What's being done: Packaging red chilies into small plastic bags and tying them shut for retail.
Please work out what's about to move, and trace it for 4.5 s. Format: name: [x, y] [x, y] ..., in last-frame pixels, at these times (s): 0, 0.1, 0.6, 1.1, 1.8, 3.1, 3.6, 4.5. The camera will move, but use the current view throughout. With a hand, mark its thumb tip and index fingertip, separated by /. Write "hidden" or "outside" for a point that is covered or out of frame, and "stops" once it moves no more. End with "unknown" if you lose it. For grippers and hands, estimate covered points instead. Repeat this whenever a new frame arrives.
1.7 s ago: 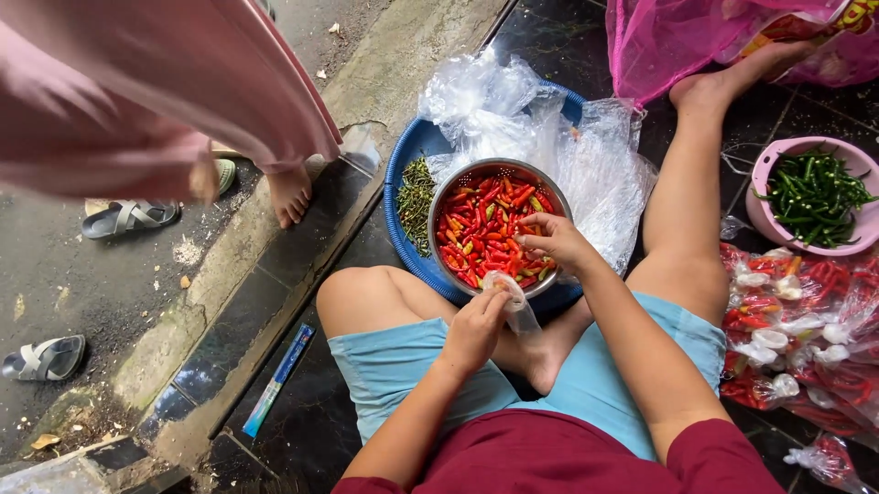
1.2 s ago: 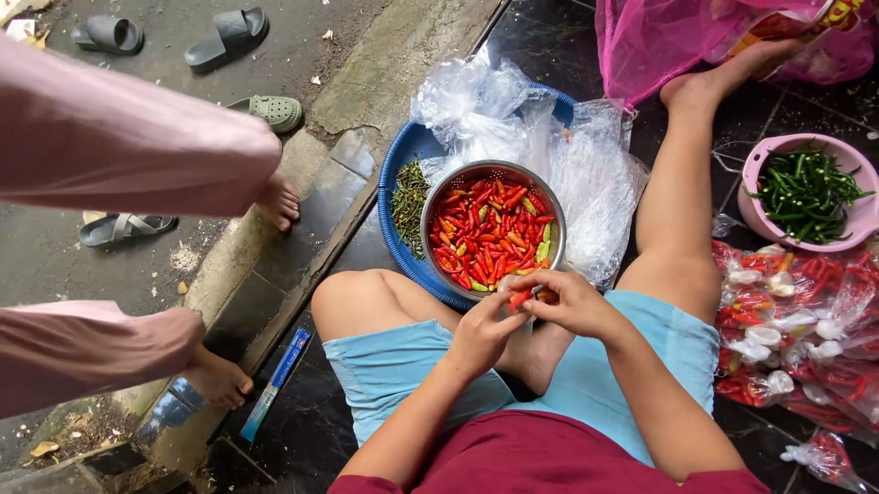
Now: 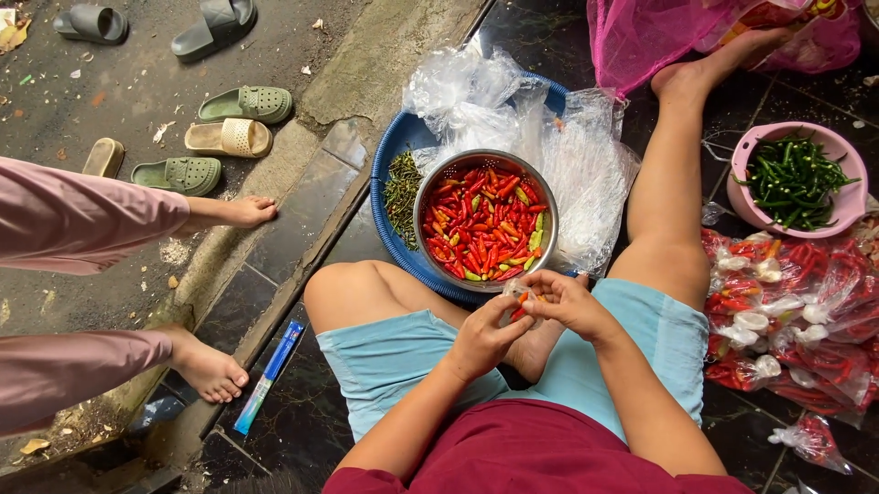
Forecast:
small clear plastic bag: [519, 301] [523, 300] [514, 295] [511, 299] [496, 287] [501, 289] [502, 293] [495, 290]
pinch of red chilies: [521, 305] [525, 303] [517, 294] [509, 299] [494, 285] hidden hidden hidden
left hand: [523, 318]/[532, 320] [523, 317]/[532, 318] [517, 313]/[526, 314] [507, 319]/[517, 318] [494, 301]/[502, 299] [510, 314]/[515, 309] [507, 314]/[512, 312] [495, 306]/[504, 305]
right hand: [520, 304]/[517, 281] [528, 295]/[527, 276] [533, 306]/[524, 278] [508, 256]/[488, 245] [509, 237]/[501, 216] [515, 299]/[503, 280] [517, 237]/[516, 227] [508, 244]/[505, 233]

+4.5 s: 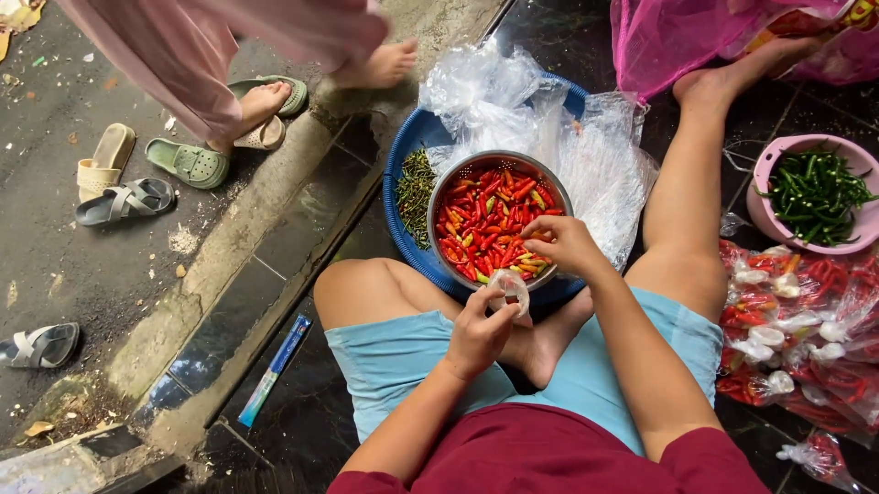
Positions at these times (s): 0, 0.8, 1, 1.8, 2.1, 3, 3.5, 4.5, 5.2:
small clear plastic bag: [510, 294] [518, 299] [537, 297] [637, 321] [593, 323] [564, 313] [569, 343] [552, 356] [523, 322]
left hand: [509, 310]/[518, 309] [518, 313]/[529, 312] [528, 317]/[544, 314] [594, 341]/[602, 303] [563, 329]/[557, 315] [526, 322]/[518, 302] [552, 347]/[554, 357] [555, 363]/[541, 363] [527, 321]/[530, 324]
right hand: [523, 247]/[520, 236] [534, 291]/[525, 279] [541, 348]/[534, 268] [682, 303]/[634, 290] [684, 311]/[676, 301] [696, 312]/[700, 317] [592, 337]/[603, 334] [561, 357]/[560, 335] [531, 373]/[525, 337]

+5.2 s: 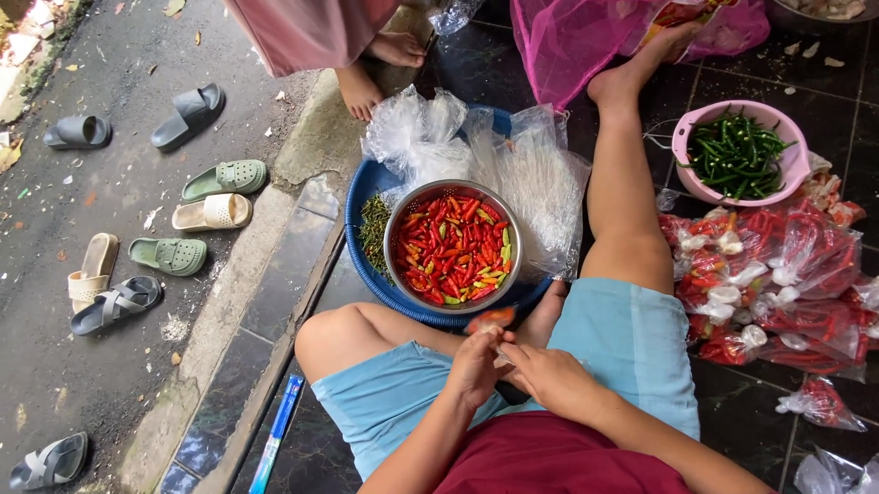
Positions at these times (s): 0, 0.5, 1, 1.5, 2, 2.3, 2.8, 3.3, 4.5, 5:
small clear plastic bag: [493, 331] [502, 342] [534, 359] [491, 330] [514, 337] [522, 338] [505, 333] [614, 283] hidden hidden
left hand: [497, 329]/[500, 332] [491, 361]/[492, 360] [509, 354]/[507, 353] [498, 357]/[510, 352] [505, 344]/[516, 341] [505, 338]/[512, 329] [498, 327]/[500, 319] [490, 337]/[500, 324] [503, 344]/[510, 337] [507, 322]/[514, 316]
right hand: [511, 378]/[497, 345] [530, 363]/[524, 356] [520, 333]/[514, 333] [514, 342]/[501, 341] [509, 351]/[508, 322] [513, 338]/[509, 326] [510, 335]/[506, 339] [622, 294]/[629, 288] [548, 264]/[547, 262] [547, 335]/[550, 319]

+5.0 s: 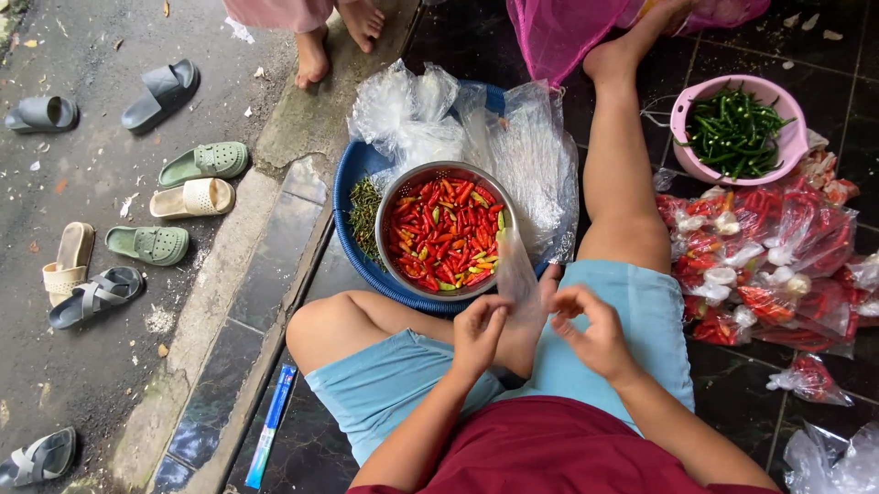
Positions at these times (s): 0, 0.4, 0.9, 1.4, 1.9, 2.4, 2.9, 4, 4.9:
small clear plastic bag: [518, 279] [489, 334] [503, 328] [502, 318] [497, 320] [491, 320] [468, 312] [448, 294] [461, 298]
left hand: [504, 308]/[511, 302] [507, 361]/[513, 317] [518, 349]/[489, 333] [516, 349]/[501, 327] [507, 343]/[498, 327] [496, 331]/[488, 327] [488, 333]/[494, 321] [447, 319]/[446, 321] [473, 313]/[473, 313]
right hand: [546, 321]/[549, 304] [515, 328]/[516, 327] [517, 341]/[525, 343] [509, 341]/[504, 337] [516, 330]/[544, 330] [511, 318]/[525, 318] [500, 323]/[498, 313] [483, 284]/[481, 256] [477, 299]/[463, 290]

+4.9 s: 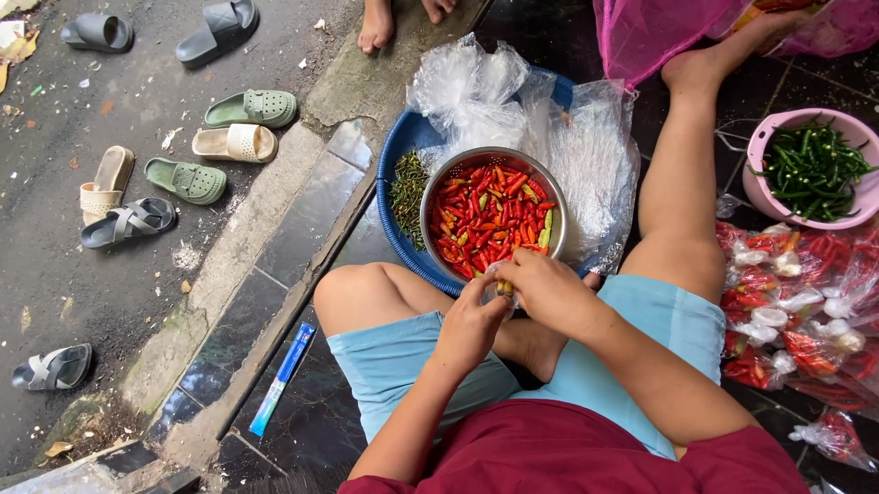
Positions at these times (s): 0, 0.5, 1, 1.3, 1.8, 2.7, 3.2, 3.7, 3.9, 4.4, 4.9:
pinch of red chilies: hidden hidden hidden hidden [503, 253] [497, 284] [494, 287] [502, 284] hidden hidden hidden
pinch of red chilies: hidden hidden hidden hidden hidden hidden hidden [508, 210] [505, 267] [507, 294] hidden
left hand: [510, 307]/[510, 307] [502, 311]/[504, 312] [494, 308]/[496, 307] [492, 305]/[496, 304] [499, 300]/[501, 297] [502, 308]/[503, 305] [495, 311]/[494, 312] [496, 304]/[496, 310] [501, 306]/[500, 311] [505, 313]/[504, 315] [510, 317]/[502, 319]
right hand: [517, 293]/[504, 282] [502, 221]/[496, 206] [482, 228]/[474, 203] [485, 228]/[477, 212] [515, 260]/[503, 241] [495, 220]/[489, 206] [484, 250]/[473, 233] [502, 229]/[494, 211] [510, 283]/[494, 266] [506, 306]/[494, 285] [502, 308]/[509, 299]

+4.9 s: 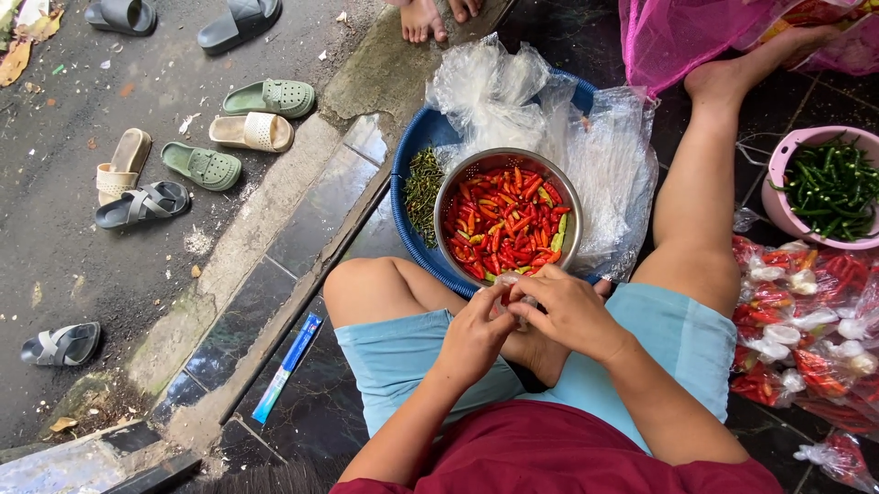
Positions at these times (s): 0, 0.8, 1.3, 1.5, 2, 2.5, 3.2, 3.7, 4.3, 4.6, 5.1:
small clear plastic bag: [511, 296] [530, 315] [565, 328] [566, 318] [566, 315] [561, 329] [557, 333] [557, 324] [542, 368] [546, 336] [513, 327]
left hand: [519, 319]/[511, 320] [528, 328]/[515, 295] [534, 354]/[523, 366] [524, 345]/[508, 351] [510, 346]/[501, 337] [549, 371]/[546, 369] [533, 366]/[519, 375] [525, 362]/[528, 364] [541, 397]/[524, 390] [523, 346]/[507, 316] [533, 349]/[519, 350]
right hand: [512, 310]/[520, 302] [514, 325]/[509, 280] [632, 298]/[634, 289] [657, 276]/[665, 270] [651, 289]/[653, 286] [584, 303]/[598, 260] [607, 315]/[606, 306] [608, 327]/[622, 258] [559, 393]/[531, 325] [574, 344]/[564, 346] [560, 356]/[560, 351]

